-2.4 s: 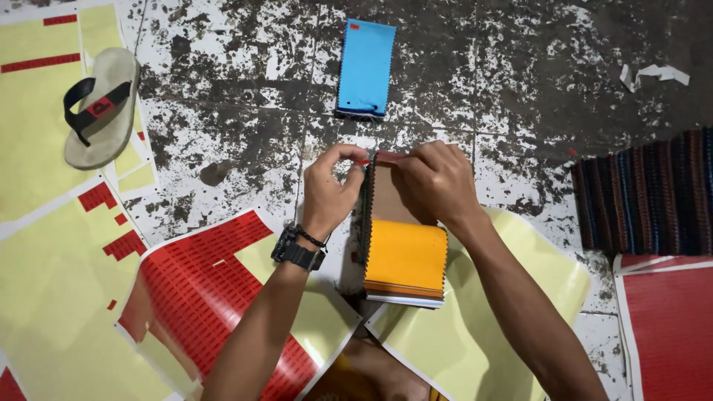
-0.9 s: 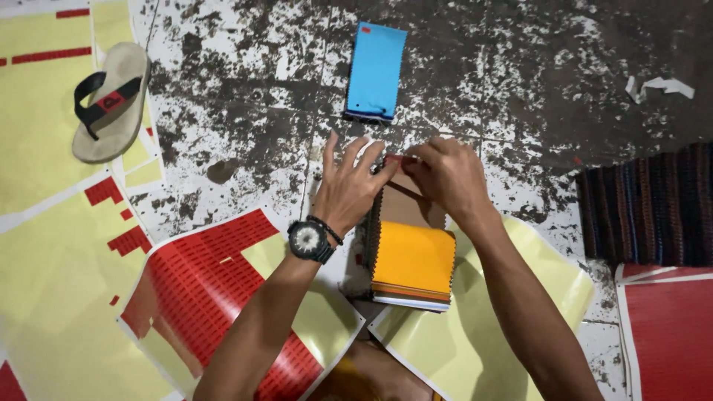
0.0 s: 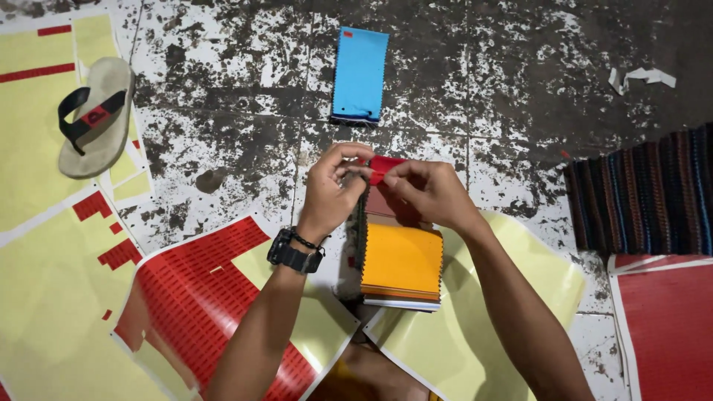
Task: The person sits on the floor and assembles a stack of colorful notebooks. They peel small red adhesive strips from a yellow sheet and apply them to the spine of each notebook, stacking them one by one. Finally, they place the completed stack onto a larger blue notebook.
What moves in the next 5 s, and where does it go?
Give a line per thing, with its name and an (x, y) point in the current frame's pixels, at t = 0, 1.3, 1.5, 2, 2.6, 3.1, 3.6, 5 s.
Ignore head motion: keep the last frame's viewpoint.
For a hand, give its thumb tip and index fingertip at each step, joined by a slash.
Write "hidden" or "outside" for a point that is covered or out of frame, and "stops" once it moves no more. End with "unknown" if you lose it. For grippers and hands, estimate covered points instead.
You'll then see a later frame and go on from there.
small red sticker: hidden hidden hidden (383, 183) (382, 163) (382, 166) hidden hidden
left hand: (363, 174)/(373, 153) (345, 171)/(368, 161) (344, 172)/(357, 158) (372, 191)/(381, 169) (350, 175)/(367, 166) (359, 170)/(372, 171) (356, 159)/(368, 144) (360, 171)/(380, 165)
right hand: (389, 189)/(385, 185) (395, 169)/(396, 166) (400, 186)/(404, 185) (397, 192)/(394, 192) (391, 174)/(390, 172) (397, 171)/(400, 150) (401, 210)/(404, 205) (400, 175)/(404, 155)

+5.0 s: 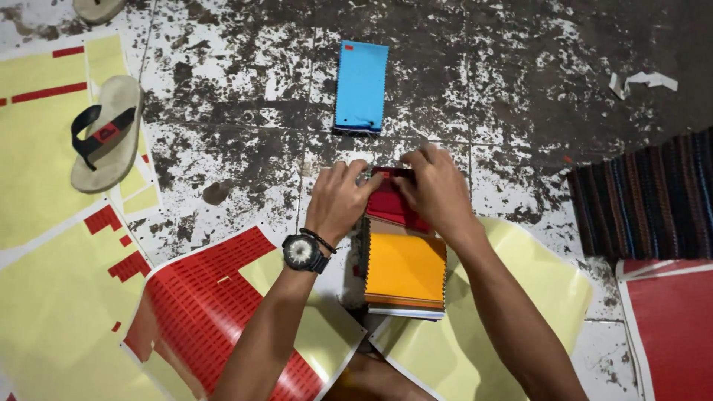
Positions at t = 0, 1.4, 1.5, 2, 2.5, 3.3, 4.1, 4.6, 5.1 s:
multicolored fabric swatch book: (405, 243) (407, 240) (407, 241) (406, 242) (404, 244) (406, 242) (402, 244) (418, 256) (418, 256)
nearly empty yellow sticker sheet: (486, 320) (486, 320) (486, 320) (486, 320) (486, 320) (486, 320) (486, 320) (510, 339) (466, 331)
left hand: (363, 179)/(383, 174) (340, 142)/(344, 135) (345, 160)/(353, 154) (360, 179)/(378, 177) (362, 181)/(373, 175) (371, 150)/(382, 150) (378, 163)/(392, 196) (432, 214)/(431, 207) (564, 329)/(578, 310)
right hand: (403, 182)/(406, 163) (394, 190)/(392, 187) (395, 180)/(394, 179) (400, 187)/(400, 167) (412, 176)/(421, 187) (400, 197)/(400, 171) (403, 307)/(407, 301) (497, 341)/(513, 323) (577, 337)/(580, 320)

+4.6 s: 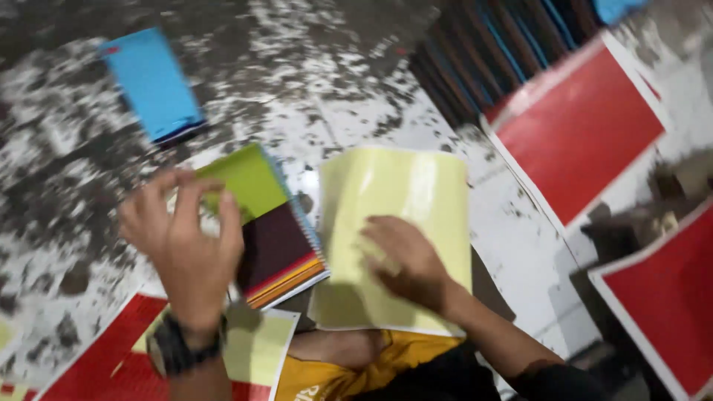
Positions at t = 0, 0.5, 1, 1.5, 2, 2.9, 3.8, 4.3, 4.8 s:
nearly empty yellow sticker sheet: (392, 239) (370, 252) (376, 266) (391, 261) (381, 264) (386, 264) (391, 275) (386, 241) (386, 241)
small red sticker: hidden hidden hidden hidden hidden (442, 177) (439, 197) (429, 187) (312, 212)
small red sticker: hidden hidden hidden (444, 191) (433, 166) (430, 167) (426, 170) (416, 167) (271, 199)
left hand: (220, 195)/(215, 189) (431, 200)/(433, 178) (427, 211)/(433, 194) (444, 195)/(440, 192) (449, 194)/(430, 168) (441, 193)/(426, 164) (431, 202)/(422, 173) (433, 205)/(414, 172) (344, 237)/(301, 213)
right hand: (364, 257)/(366, 234) (452, 197)/(447, 182) (429, 194)/(434, 190) (446, 201)/(445, 189) (435, 188)/(435, 185) (439, 188)/(444, 182) (434, 180)/(435, 180) (454, 177)/(459, 179) (362, 207)/(355, 187)

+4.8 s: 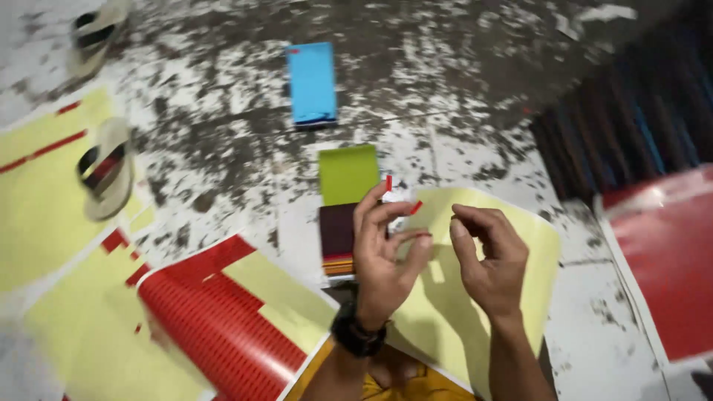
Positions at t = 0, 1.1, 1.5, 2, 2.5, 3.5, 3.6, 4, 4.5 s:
small red sticker: (416, 207) (298, 161) (312, 166) (317, 152) hidden hidden hidden hidden hidden
small red sticker: (389, 183) (282, 146) (289, 152) hidden hidden (319, 156) (321, 156) hidden hidden
left hand: (433, 238)/(406, 205) (291, 179)/(297, 165) (301, 181)/(304, 167) (302, 172)/(313, 161) (298, 169)/(310, 150) (307, 172)/(313, 146) (302, 171)/(310, 146) (301, 165)/(316, 160) (279, 168)/(285, 139)
right hand: (456, 224)/(458, 205) (307, 163)/(308, 162) (318, 163)/(321, 165) (327, 159)/(329, 159) (336, 158)/(330, 149) (328, 161)/(332, 161) (329, 162)/(332, 162) (330, 162)/(333, 161) (337, 159)/(340, 159)

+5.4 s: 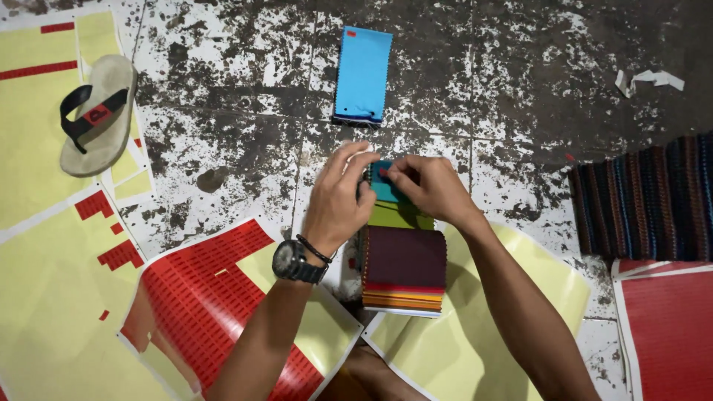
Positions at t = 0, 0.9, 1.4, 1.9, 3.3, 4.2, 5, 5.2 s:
sheet of red stickers: (233, 317) (233, 317) (233, 317) (233, 317) (233, 317) (233, 317) (233, 317) (245, 340)
small red sticker: hidden hidden (369, 181) (384, 175) hidden hidden hidden hidden
left hand: (359, 182)/(377, 156) (351, 176)/(373, 165) (357, 183)/(366, 152) (381, 191)/(389, 166) (382, 166)/(385, 183) (382, 165)/(385, 184) (228, 352)/(227, 331) (236, 382)/(220, 351)
right hand: (391, 179)/(390, 179) (398, 171)/(399, 170) (398, 193)/(392, 185) (391, 183)/(390, 182) (410, 226)/(400, 196) (384, 231)/(390, 234) (304, 358)/(295, 344) (281, 336)/(284, 320)

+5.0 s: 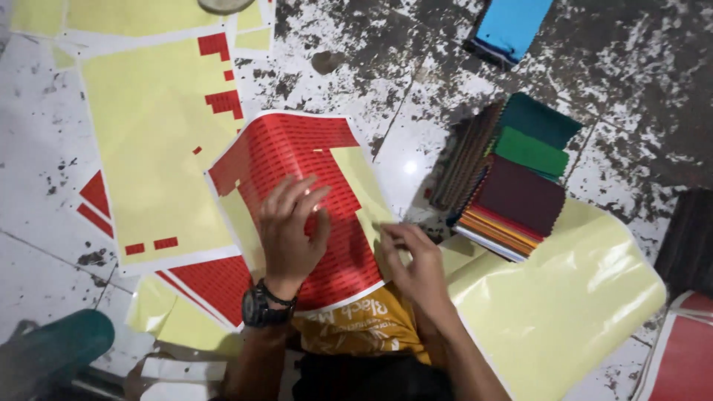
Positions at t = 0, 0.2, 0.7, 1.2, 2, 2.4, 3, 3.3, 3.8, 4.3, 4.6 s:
sheet of red stickers: (301, 212) (306, 219) (303, 225) (303, 226) (305, 223) (309, 223) (309, 211) (307, 213) (309, 207) (312, 209) (314, 212)
left hand: (325, 207)/(327, 190) (322, 236)/(314, 205) (343, 245)/(349, 240) (352, 241)/(352, 230) (362, 244)/(363, 236) (340, 229)/(340, 227) (352, 222)/(336, 201) (344, 219)/(334, 198) (340, 220)/(336, 199) (365, 221)/(347, 187) (350, 207)/(333, 179)
right hand: (383, 242)/(378, 227) (364, 218)/(365, 207) (357, 235)/(371, 220) (357, 231)/(376, 218) (371, 240)/(374, 227) (358, 228)/(366, 224) (367, 220)/(380, 205) (363, 215)/(372, 204) (364, 212)/(372, 203) (382, 233)/(371, 215) (364, 208)/(373, 195)

